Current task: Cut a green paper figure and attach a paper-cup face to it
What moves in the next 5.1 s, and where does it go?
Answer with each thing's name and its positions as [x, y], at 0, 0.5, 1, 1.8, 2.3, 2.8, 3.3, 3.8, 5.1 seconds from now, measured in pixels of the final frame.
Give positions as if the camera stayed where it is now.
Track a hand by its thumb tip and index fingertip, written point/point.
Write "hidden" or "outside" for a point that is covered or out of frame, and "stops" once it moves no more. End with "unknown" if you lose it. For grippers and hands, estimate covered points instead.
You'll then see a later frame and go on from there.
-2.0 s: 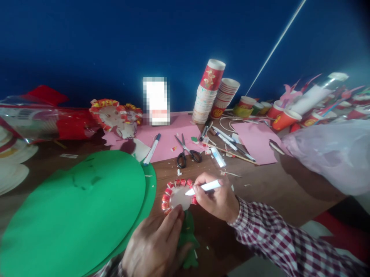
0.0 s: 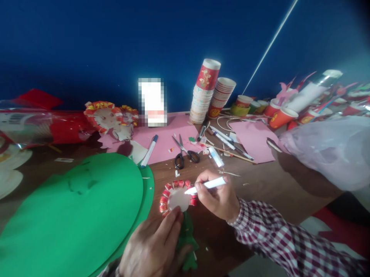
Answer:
white marker pen: [205, 185] [204, 188] [200, 190] [195, 193] stops
right hand: [196, 187]/[197, 189] [195, 189]/[195, 190] [192, 193]/[192, 194] [188, 196]/[186, 194] stops

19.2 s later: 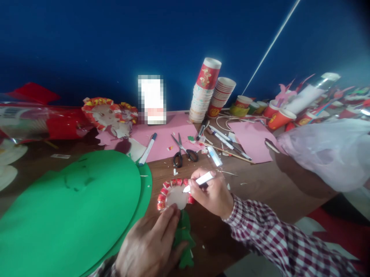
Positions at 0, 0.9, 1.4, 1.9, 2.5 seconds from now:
white marker pen: [199, 182] [199, 183] [199, 181] [205, 161] [226, 153]
left hand: [183, 238]/[180, 211] [183, 238]/[179, 212] [185, 239]/[179, 211] [178, 240]/[182, 215] [173, 232]/[182, 226]
right hand: [191, 181]/[192, 186] [190, 184]/[192, 188] [191, 179]/[190, 185] [204, 162]/[198, 155] [222, 154]/[220, 149]

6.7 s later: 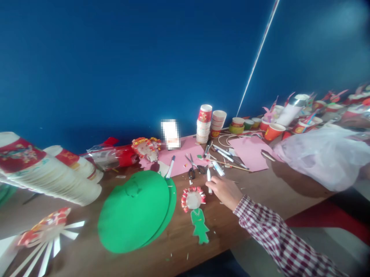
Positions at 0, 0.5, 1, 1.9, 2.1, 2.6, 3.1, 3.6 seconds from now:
white marker pen: [209, 181] [213, 179] [219, 177] [216, 181] stops
right hand: [213, 186]/[211, 189] [217, 185]/[212, 183] [222, 172]/[222, 176] [219, 174]/[216, 181] stops

